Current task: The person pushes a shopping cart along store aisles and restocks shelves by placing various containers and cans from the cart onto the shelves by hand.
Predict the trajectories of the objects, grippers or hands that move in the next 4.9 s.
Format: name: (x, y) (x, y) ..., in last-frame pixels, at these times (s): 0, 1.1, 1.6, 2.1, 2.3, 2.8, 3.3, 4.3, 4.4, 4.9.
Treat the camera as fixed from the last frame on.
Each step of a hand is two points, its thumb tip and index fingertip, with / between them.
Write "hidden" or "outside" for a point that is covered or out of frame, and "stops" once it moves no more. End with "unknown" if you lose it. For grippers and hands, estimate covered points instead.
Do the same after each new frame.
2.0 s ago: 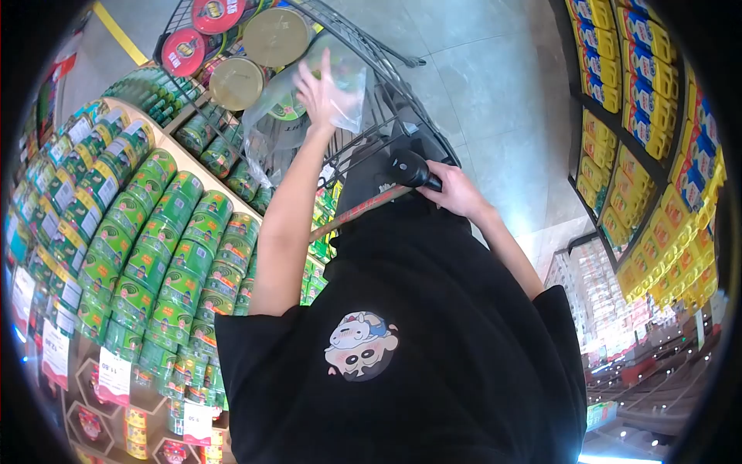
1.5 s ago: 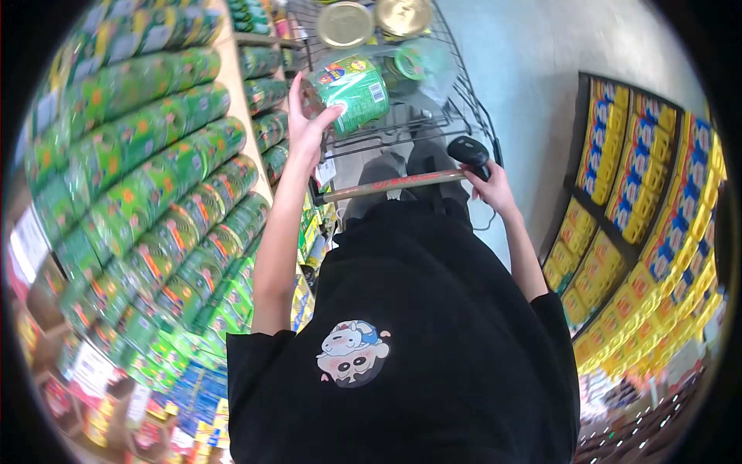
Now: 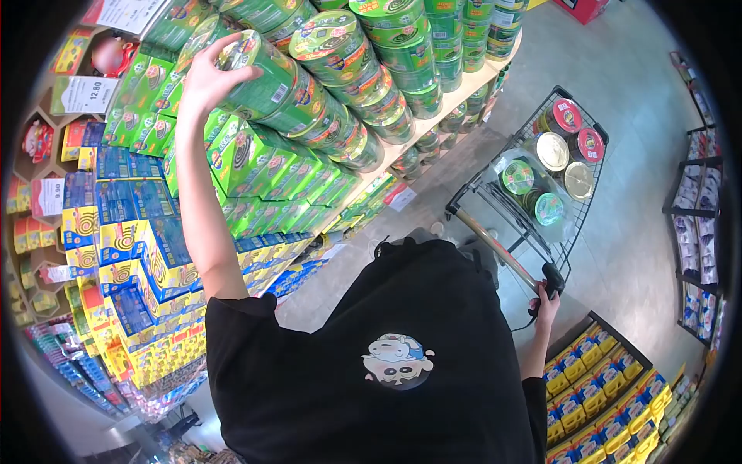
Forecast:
wire shopping cart: (531, 186) (549, 187) (552, 180) (566, 185) (571, 183) (582, 173) (589, 171) (523, 218) (515, 224) (487, 266)
black barcode scanner: (552, 281) (553, 280) (556, 280) (566, 277) (571, 272) (587, 261) (593, 256) (529, 307) (520, 313) (476, 341)
left hand: (253, 71)/(240, 35) (474, 221)/(484, 217) (487, 223)/(480, 221) (508, 209)/(505, 209) (514, 205)/(511, 204) (528, 196)/(526, 196) (545, 208)/(540, 206) (462, 261)/(471, 253) (448, 271)/(454, 265) (411, 296)/(419, 282)
right hand: (542, 286)/(544, 282) (543, 286)/(545, 285) (548, 286)/(548, 284) (559, 282)/(557, 283) (564, 278)/(562, 278) (581, 268)/(580, 268) (586, 265)/(586, 264) (515, 313)/(518, 311) (503, 319)/(507, 317) (459, 348)/(464, 344)

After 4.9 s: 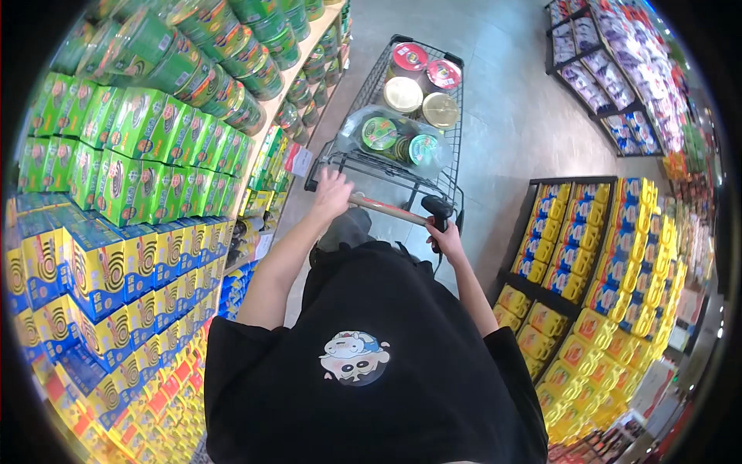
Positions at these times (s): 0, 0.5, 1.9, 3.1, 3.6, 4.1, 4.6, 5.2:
wire shopping cart: (400, 133) (402, 184) (347, 328) (335, 397) (313, 415) (299, 431) (305, 441) (303, 453)
black barcode scanner: (437, 210) (410, 263) (369, 378) (349, 428) (342, 436) (330, 451) (326, 452) (324, 463)
left hand: (348, 206)/(348, 189) (321, 259)/(319, 228) (294, 369)/(300, 353) (290, 427)/(296, 410) (290, 434)/(290, 425) (284, 446)/(282, 439) (285, 453)/(279, 443) outside/(281, 457)
right hand: (426, 226)/(428, 222) (404, 281)/(412, 267) (361, 387)/(372, 380) (344, 435)/(352, 428) (336, 442)/(346, 437) (325, 455)/(331, 452) (322, 457)/(330, 453) outside/(328, 463)

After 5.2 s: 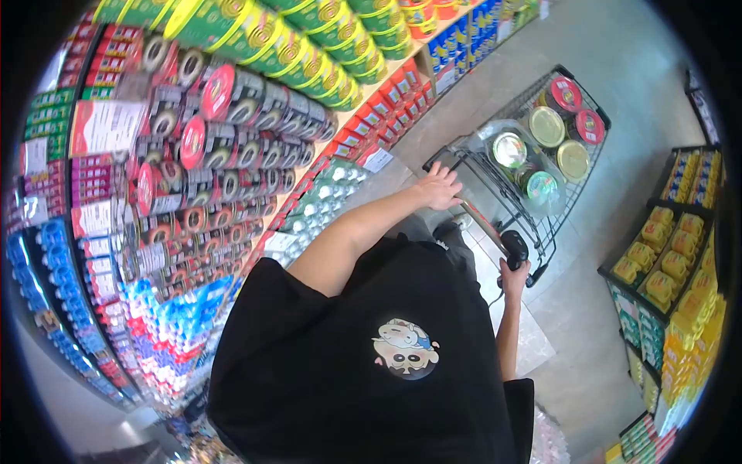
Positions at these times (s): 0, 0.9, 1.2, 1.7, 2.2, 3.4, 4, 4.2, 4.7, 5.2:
wire shopping cart: (527, 165) (445, 222) (415, 245) (378, 281) (342, 302) (347, 335) (350, 335) (351, 335) (345, 329) (335, 331)
black barcode scanner: (514, 247) (454, 303) (424, 315) (378, 333) (353, 354) (345, 383) stops
red and black can with gold lid: (546, 126) (546, 126) (546, 126) (546, 126) (546, 126) (546, 126) (546, 126) (375, 291) (301, 313) (161, 360)
left hand: (459, 203)/(458, 188) (382, 266)/(394, 249) (357, 277)/(369, 262) (319, 290)/(334, 280) (294, 312)/(308, 303) (317, 335)/(323, 329) (369, 310)/(385, 291) (367, 310)/(384, 289) (295, 331)/(289, 294) (161, 366)/(139, 349)
right hand: (502, 260)/(513, 258) (440, 306)/(444, 304) (410, 319)/(414, 316) (364, 338)/(373, 336) (342, 351)/(348, 350) (335, 384)/(339, 385) stops

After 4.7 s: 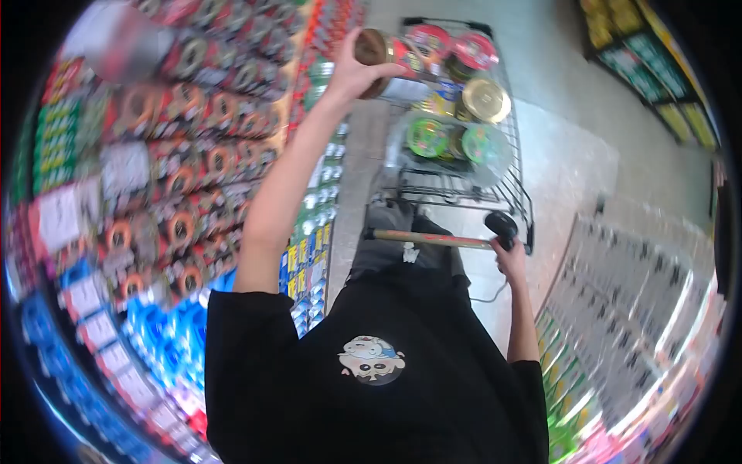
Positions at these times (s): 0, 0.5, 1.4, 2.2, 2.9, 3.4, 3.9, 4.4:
wire shopping cart: (450, 139) (441, 144) (446, 149) (447, 149) (459, 144) (462, 149) (474, 161) (472, 165)
black barcode scanner: (501, 229) (502, 228) (501, 228) (501, 229) (499, 231) (490, 237) stops
red and black can with gold lid: (388, 65) (175, 268) (128, 239) stops
left hand: (400, 72)/(360, 29) (161, 337)/(107, 308) (109, 246)/(93, 246) (107, 241)/(96, 239) (389, 244)/(388, 222) (412, 202)/(409, 191) (493, 132)/(499, 90) (488, 105)/(473, 64)
right hand: (492, 241)/(498, 240) (492, 239)/(495, 242) (490, 241)/(492, 243) (490, 242)/(493, 243) (491, 245)/(495, 244) (483, 251)/(489, 249) stops

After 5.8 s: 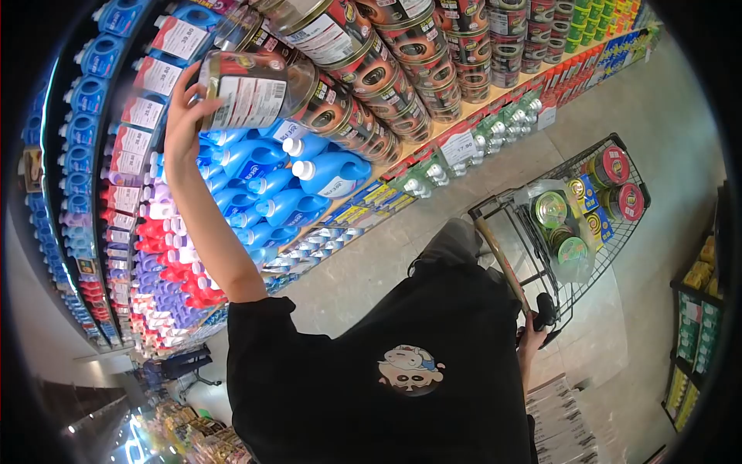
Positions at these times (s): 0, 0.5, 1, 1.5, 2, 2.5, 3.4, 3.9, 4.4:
wire shopping cart: (559, 226) (566, 233) (566, 233) (569, 231) (577, 237) (583, 227) (602, 224) (604, 221) (623, 219)
black barcode scanner: (545, 311) (544, 316) (544, 318) (544, 318) (545, 318) (554, 315) (592, 298) (592, 291) (615, 298)
red and black can with gold lid: (246, 93) (269, 77) (272, 78) (280, 79) stops
left hand: (216, 101)/(201, 66) (249, 72)/(234, 45) (256, 78)/(245, 41) (266, 49)/(224, 31) (476, 241)/(497, 230) (519, 242)/(531, 227) (531, 224)/(545, 213) (538, 223)/(552, 213) (574, 261)/(583, 245)
right hand: (530, 313)/(529, 314) (530, 319)/(530, 319) (531, 320)/(529, 320) (531, 319)/(530, 321) (533, 320)/(534, 323) (540, 316)/(541, 318) (582, 294)/(577, 299) (578, 293)/(588, 298) (601, 292)/(605, 299)

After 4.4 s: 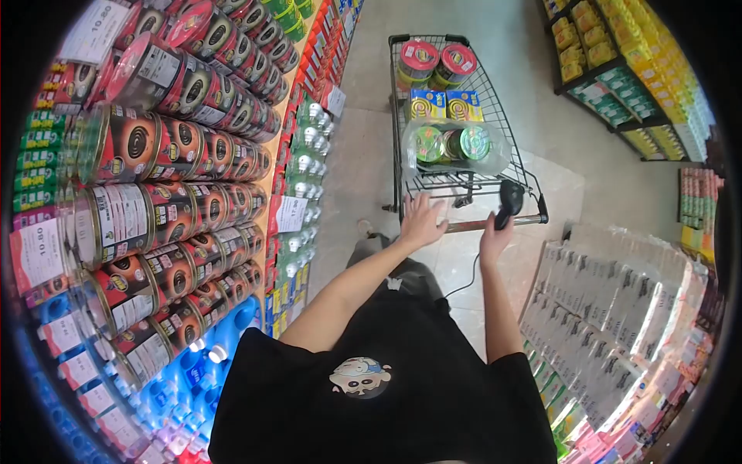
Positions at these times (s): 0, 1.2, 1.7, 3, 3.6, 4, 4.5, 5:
wire shopping cart: (454, 137) (480, 116) (483, 113) (471, 108) (475, 107) stops
black barcode scanner: (509, 202) (529, 190) stops
black can with red lid: (417, 59) (417, 59) (410, 84) (331, 27) (169, 25) (161, 50) (160, 54) (162, 58)
left hand: (444, 219)/(440, 198) (313, 218)/(307, 210) (426, 70)/(426, 40) outside outside outside outside outside
right hand: (492, 213)/(502, 210) (524, 208)/(535, 196) (528, 202)/(536, 195) (527, 208)/(525, 198) stops

